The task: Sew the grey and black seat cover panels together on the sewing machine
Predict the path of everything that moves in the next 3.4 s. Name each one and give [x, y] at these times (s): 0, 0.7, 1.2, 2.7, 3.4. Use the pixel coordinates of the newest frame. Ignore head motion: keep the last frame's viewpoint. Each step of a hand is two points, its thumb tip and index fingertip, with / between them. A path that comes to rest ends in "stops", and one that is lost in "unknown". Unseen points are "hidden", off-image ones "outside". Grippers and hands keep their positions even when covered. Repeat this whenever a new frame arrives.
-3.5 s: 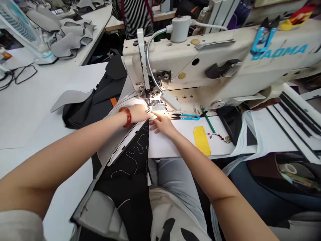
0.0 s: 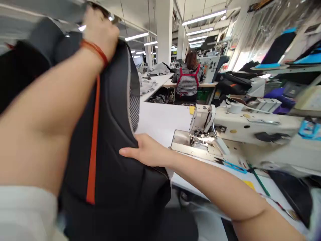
black seat cover panel with orange stripe: [103, 141] [131, 174] [141, 178] [152, 176] [147, 179]
right hand: [121, 151]/[123, 150] [156, 169]/[160, 160] [170, 199]/[163, 201] [182, 194]/[182, 190] [174, 180]/[173, 174]

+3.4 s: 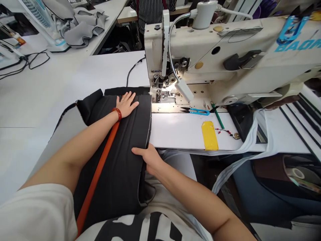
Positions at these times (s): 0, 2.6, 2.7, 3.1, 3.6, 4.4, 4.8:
black seat cover panel with orange stripe: [106, 157] [101, 183] [101, 183] [101, 183] [101, 183] [153, 137] [76, 128]
grey seat cover panel with white flaps: hidden hidden hidden [96, 131] [103, 157] [112, 155] [115, 160]
right hand: [133, 150]/[135, 142] [133, 167]/[138, 170] [105, 172]/[110, 158] [78, 152]/[85, 147] [107, 198]/[108, 198] [142, 159]/[141, 158] [138, 155]/[138, 157]

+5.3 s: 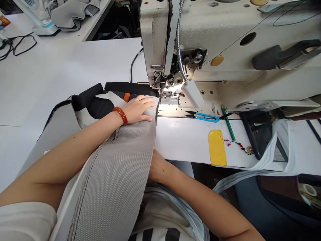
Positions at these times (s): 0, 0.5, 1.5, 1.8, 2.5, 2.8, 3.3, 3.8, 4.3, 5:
black seat cover panel with orange stripe: [63, 129] [65, 125] [67, 123] [71, 120] [149, 154] [149, 156] [149, 165] [74, 114] [79, 112] [88, 108]
grey seat cover panel with white flaps: [108, 167] [110, 166] [113, 160] [119, 148] [127, 134] [127, 136] [124, 141] [118, 152] [121, 151] [124, 141]
white plastic strip with black edge: hidden hidden hidden hidden hidden outside outside [247, 144] [162, 149] [154, 135]
left hand: [152, 119]/[155, 105] [156, 116]/[158, 103] [156, 116]/[158, 106] [156, 111]/[157, 108] [158, 117]/[155, 119] [159, 119]/[156, 121] [160, 115]/[159, 121] [157, 121]/[157, 118] [161, 128]/[160, 112] [152, 115]/[159, 113]

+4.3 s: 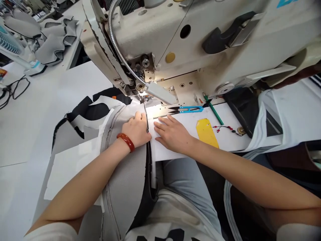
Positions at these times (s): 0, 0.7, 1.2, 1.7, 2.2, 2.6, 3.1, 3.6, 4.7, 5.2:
black seat cover panel with orange stripe: [68, 137] [71, 134] [73, 136] [72, 136] [70, 138] [81, 200] [85, 198] [85, 196] [83, 195] [87, 192]
grey seat cover panel with white flaps: [113, 164] [111, 154] [112, 153] [112, 156] [112, 156] [111, 156] [108, 157] [110, 145] stops
white plastic strip with black edge: [153, 153] [143, 140] [148, 141] [150, 143] [149, 146] [149, 140] [149, 137] hidden hidden hidden
left hand: [148, 132]/[145, 116] [135, 123]/[143, 118] [134, 122]/[144, 116] [138, 124]/[145, 117] [140, 125]/[146, 116] [140, 122]/[147, 119] [146, 130]/[143, 123] [144, 117]/[142, 113] [139, 122]/[142, 121] [143, 133]/[143, 119]
right hand: [155, 136]/[154, 129] [146, 132]/[146, 125] [146, 128]/[143, 117] [147, 131]/[145, 122] [145, 142]/[144, 130] [142, 205]/[152, 204] [138, 180]/[153, 186] [146, 180]/[153, 177] [141, 143]/[143, 147] [146, 191]/[149, 188]

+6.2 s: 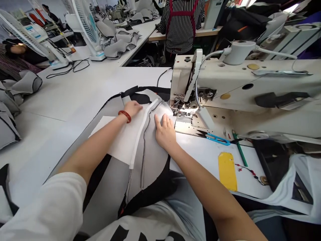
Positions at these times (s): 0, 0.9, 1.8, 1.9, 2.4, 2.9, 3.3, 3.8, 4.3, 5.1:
black seat cover panel with orange stripe: [103, 167] [103, 167] [106, 170] [106, 171] [109, 164] [111, 162] [108, 160] [113, 159] stops
grey seat cover panel with white flaps: [140, 137] [142, 139] [144, 139] [143, 139] [147, 134] [148, 131] [147, 131] [149, 126] [150, 122] [151, 124]
left hand: [141, 105]/[139, 107] [168, 133]/[173, 122] [168, 134]/[175, 123] [168, 135]/[174, 122] [169, 126]/[174, 118] [176, 135]/[170, 128] [171, 133]/[169, 129] [173, 125]/[171, 125] [170, 128]/[173, 126] [166, 128]/[170, 124]
right hand: [159, 127]/[156, 116] [169, 161]/[164, 156] [172, 150]/[168, 150] [172, 149]/[169, 152] [176, 141]/[174, 143] [166, 159]/[169, 159] [170, 152]/[173, 155] [176, 142]/[172, 141] [172, 157]/[171, 147] [174, 142]/[171, 144]

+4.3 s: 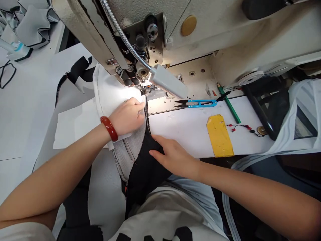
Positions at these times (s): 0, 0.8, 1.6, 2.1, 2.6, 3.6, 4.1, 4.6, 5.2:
black seat cover panel with orange stripe: [98, 171] [98, 173] [99, 173] [99, 173] [99, 173] [101, 154] [87, 149] [90, 150] [80, 127]
grey seat cover panel with white flaps: [110, 120] [110, 122] [111, 123] [111, 123] [111, 123] [109, 108] [108, 108] [109, 114] [111, 101]
left hand: [139, 115]/[144, 111] [132, 119]/[138, 111] [137, 123]/[146, 114] [142, 125]/[147, 116] [141, 127]/[146, 118] [140, 108]/[145, 102] [138, 131]/[139, 114] [134, 121]/[141, 108] [139, 109]/[142, 106]
right hand: [151, 152]/[149, 138] [151, 130]/[149, 134] [153, 140]/[161, 148] [152, 135]/[155, 135] [146, 139]/[146, 141] [153, 123]/[147, 116] [152, 153]/[144, 138] [140, 164]/[130, 151] [122, 141]/[128, 140]

